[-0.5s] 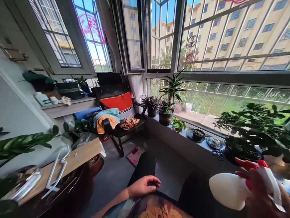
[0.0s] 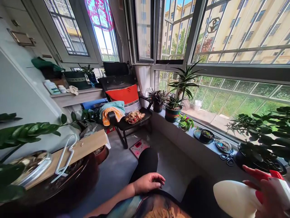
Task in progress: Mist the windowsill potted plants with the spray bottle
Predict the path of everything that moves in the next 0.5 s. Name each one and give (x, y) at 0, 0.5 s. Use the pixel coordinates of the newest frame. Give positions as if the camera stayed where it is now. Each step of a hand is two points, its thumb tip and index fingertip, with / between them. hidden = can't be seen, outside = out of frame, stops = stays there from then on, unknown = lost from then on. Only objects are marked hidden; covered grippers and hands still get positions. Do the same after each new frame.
white spray bottle with red nozzle: (240, 198) (215, 182)
left hand: (162, 186)/(165, 182) (163, 187)/(167, 175)

